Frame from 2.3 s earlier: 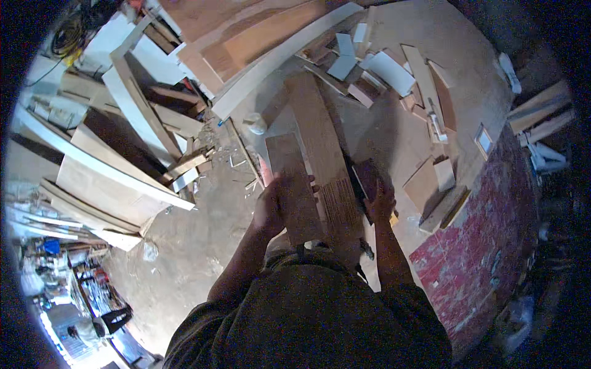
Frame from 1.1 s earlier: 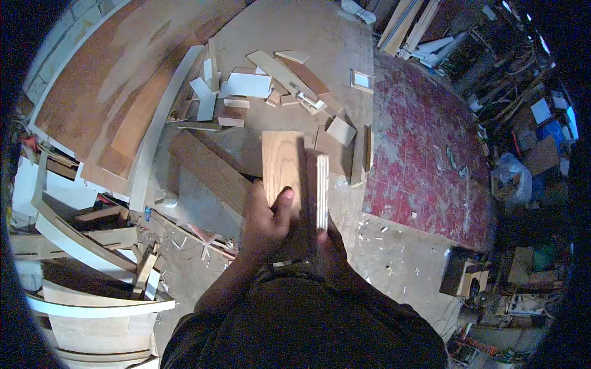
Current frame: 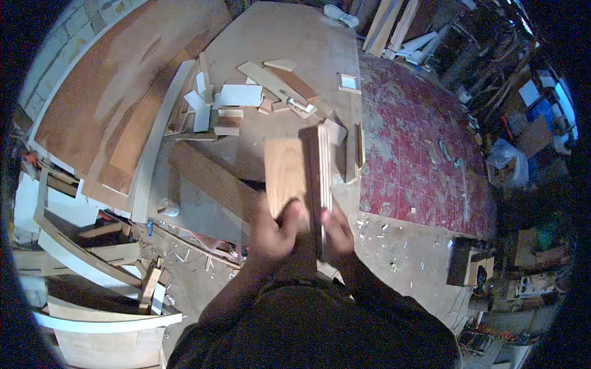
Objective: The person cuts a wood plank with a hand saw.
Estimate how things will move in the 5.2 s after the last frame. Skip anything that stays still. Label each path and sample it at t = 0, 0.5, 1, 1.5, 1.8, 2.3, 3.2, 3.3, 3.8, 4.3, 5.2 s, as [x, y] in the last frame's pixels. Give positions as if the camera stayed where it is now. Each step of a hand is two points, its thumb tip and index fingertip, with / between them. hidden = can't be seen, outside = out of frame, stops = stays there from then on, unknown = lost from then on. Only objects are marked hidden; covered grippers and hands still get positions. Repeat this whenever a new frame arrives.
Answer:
short thin plywood piece: [287, 198] [282, 198] [269, 180] [261, 198] [259, 201] [248, 187] [248, 196] [247, 196] [282, 221] [297, 235] [294, 220]
dark red sanding block: [317, 189] [310, 192] [304, 198] [354, 160] [341, 192] [336, 200] [302, 212] [303, 212] [318, 192] [319, 187] [324, 192]
left hand: [295, 202]/[278, 191] [287, 197]/[273, 187] [280, 192]/[265, 185] [259, 196]/[248, 189] [251, 195]/[262, 176] [234, 183]/[256, 166] [232, 191]/[239, 197] [234, 193]/[237, 195] [266, 208]/[268, 208] [290, 219]/[293, 207] [301, 212]/[285, 199]
right hand: [320, 216]/[313, 193] [309, 217]/[306, 194] [316, 214]/[300, 192] [368, 165]/[345, 163] [362, 194]/[338, 192] [353, 208]/[328, 207] [313, 230]/[310, 211] [314, 229]/[304, 213] [333, 206]/[314, 200] [310, 229]/[321, 196] [331, 218]/[324, 191]

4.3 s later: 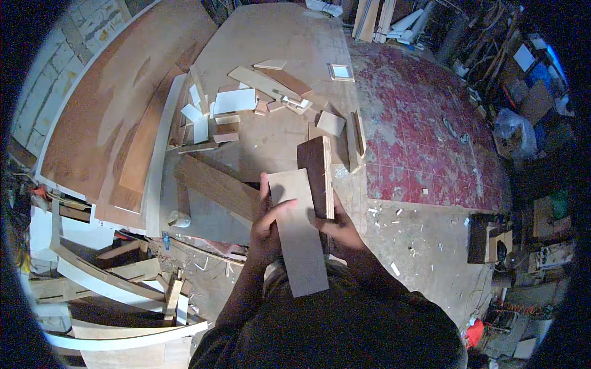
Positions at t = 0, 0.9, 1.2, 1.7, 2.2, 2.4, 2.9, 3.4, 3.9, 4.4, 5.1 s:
short thin plywood piece: [299, 231] [292, 215] [293, 218] [292, 226] [283, 227] [288, 243] [289, 248] [293, 225] [293, 231] [301, 234] [290, 228]
dark red sanding block: [317, 180] [318, 184] [322, 181] [325, 177] [343, 188] [309, 197] [307, 181] [327, 171] [322, 179] [329, 181] [321, 195]
left hand: [290, 216]/[292, 203] [298, 207]/[282, 196] [301, 209]/[286, 195] [301, 218]/[286, 199] [276, 205]/[276, 195] [279, 211]/[277, 201] [286, 215]/[285, 206] [291, 211]/[285, 206] [292, 213]/[294, 207] [306, 222]/[293, 209] [296, 213]/[287, 201]
right hand: [312, 224]/[320, 189] [327, 210]/[319, 183] [327, 204]/[321, 176] [333, 200]/[331, 173] [340, 216]/[340, 178] [325, 237]/[322, 199] [324, 236]/[313, 202] [342, 192]/[331, 166] [337, 201]/[330, 172] [341, 203]/[336, 175] [329, 213]/[331, 187]

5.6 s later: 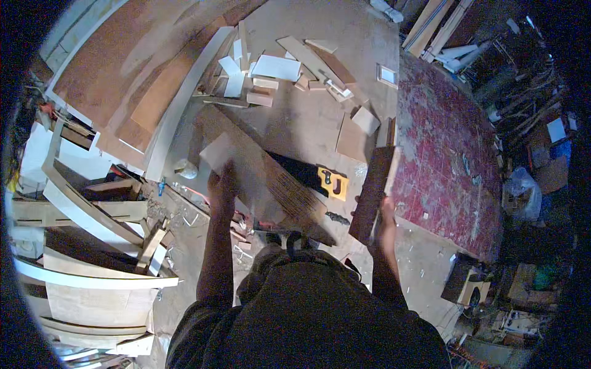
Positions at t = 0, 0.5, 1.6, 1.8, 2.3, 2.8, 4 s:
short thin plywood piece: [235, 173] [259, 205] [267, 211] [265, 209] [267, 204] [252, 205] [193, 228]
dark red sanding block: [374, 196] [363, 211] [374, 211] [376, 214] [382, 214] [385, 210] [339, 197]
left hand: [233, 166]/[234, 165] [260, 209]/[252, 201] [289, 217]/[267, 216] [281, 212]/[263, 220] [284, 213]/[262, 217] [274, 223]/[259, 218] [211, 242]/[207, 242]
right hand: [390, 198]/[371, 189] [376, 212]/[364, 208] [385, 210]/[377, 206] [387, 212]/[377, 208] [393, 212]/[383, 209] [394, 207]/[384, 205] [348, 197]/[344, 189]

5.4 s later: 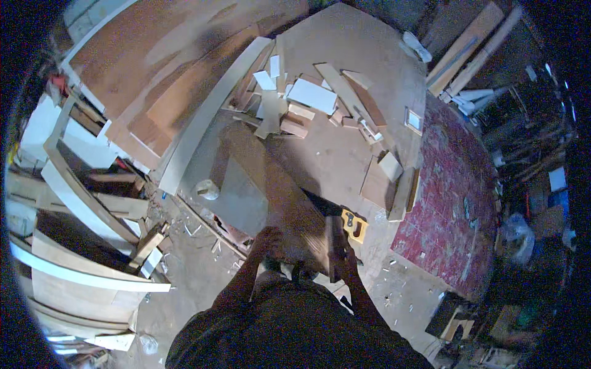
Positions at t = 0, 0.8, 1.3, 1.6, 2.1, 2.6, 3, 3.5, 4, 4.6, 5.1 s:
dark red sanding block: [335, 247] [311, 174] stops
long wood plank with slits: [282, 192] [282, 192] [282, 192] [274, 179] [271, 189] [285, 120] [253, 123] [212, 152] [202, 189] [161, 184] [138, 187]
hand saw with yellow handle: [338, 216] [338, 216] [338, 216] [338, 216] [338, 216] [338, 216] [338, 216] [338, 216] [338, 216] [327, 210] [324, 211]
left hand: [278, 235]/[279, 230] [221, 278]/[224, 275] [227, 271]/[229, 266] [228, 263]/[231, 260] [243, 251]/[245, 247] [284, 191]/[284, 183] [253, 173]/[253, 154] [210, 192]/[208, 174] [225, 223]/[229, 211] [200, 230]/[194, 215] [194, 250]/[194, 241]
right hand: [329, 254]/[343, 236] [311, 185]/[315, 164] [282, 209]/[293, 186] [289, 216]/[304, 193] [308, 207]/[312, 204] [355, 230]/[357, 212] [344, 277]/[341, 272] [340, 255]/[341, 241] [322, 255]/[310, 247] [342, 243]/[353, 233] [352, 225]/[365, 225]

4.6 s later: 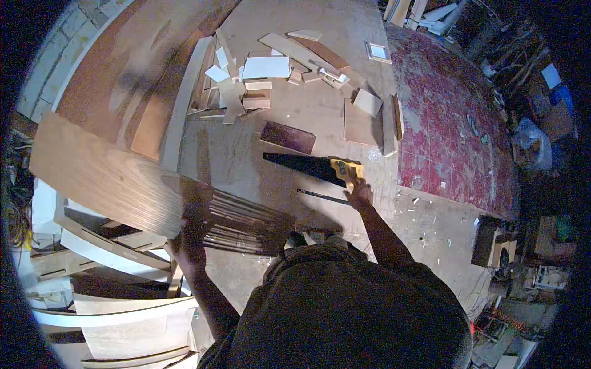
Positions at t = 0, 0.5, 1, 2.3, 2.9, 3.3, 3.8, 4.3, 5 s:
long wood plank with slits: [157, 201] [138, 207] [120, 200] [146, 222] [145, 206] [168, 188] [266, 173] [378, 229] [395, 269]
hand saw with yellow handle: [319, 167] [320, 170] [316, 170] [315, 171] [316, 171] [331, 170] [431, 249] [443, 273] [461, 287]
long thin dark metal tool: [328, 197] [328, 197] [328, 197] [324, 197] [304, 189] stops
left hand: [184, 222]/[180, 212] [184, 242]/[185, 235] [193, 229]/[191, 225] [174, 241]/[173, 230] [203, 234]/[197, 228] [218, 219]/[221, 212] [285, 209]/[279, 198] [368, 235]/[358, 227] [374, 267]/[375, 260]
right hand: [345, 194]/[353, 180] [351, 173]/[365, 169] [346, 175]/[363, 162] [353, 216]/[358, 204] [344, 176]/[359, 177] [366, 191]/[369, 184] [449, 273]/[447, 269] [453, 286]/[446, 289] [465, 303]/[463, 301]

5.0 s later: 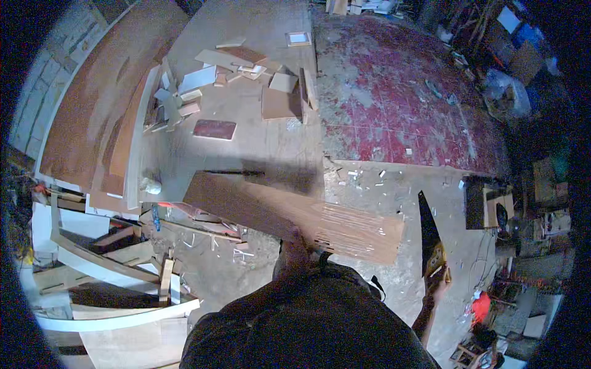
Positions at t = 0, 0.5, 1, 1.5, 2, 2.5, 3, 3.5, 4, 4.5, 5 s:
long wood plank with slits: [294, 217] [291, 208] [292, 184] [296, 186] [298, 183] [298, 182] [300, 197] [302, 193] [299, 185] [299, 189] [298, 193]
hand saw with yellow handle: [431, 244] [427, 233] [428, 245] [422, 245] [413, 218] [412, 213] [413, 219] [410, 225] [406, 226] [404, 222] [401, 214]
left hand: [298, 230]/[306, 226] [305, 218]/[307, 213] [308, 188]/[319, 195] [318, 191]/[309, 188] [321, 186]/[317, 167] [313, 195]/[306, 171] [318, 211]/[315, 188] [317, 207]/[317, 184] [316, 201]/[317, 180] [268, 189]/[257, 173] [243, 199]/[242, 204]
right hand: [444, 265]/[442, 263] [444, 251]/[443, 250] [444, 267]/[441, 267] [435, 268]/[430, 269] [429, 251]/[424, 253] [430, 246]/[427, 245] [432, 250]/[430, 249] [428, 254]/[426, 254] [422, 254]/[423, 253] [419, 248]/[421, 248] [417, 239]/[413, 241]

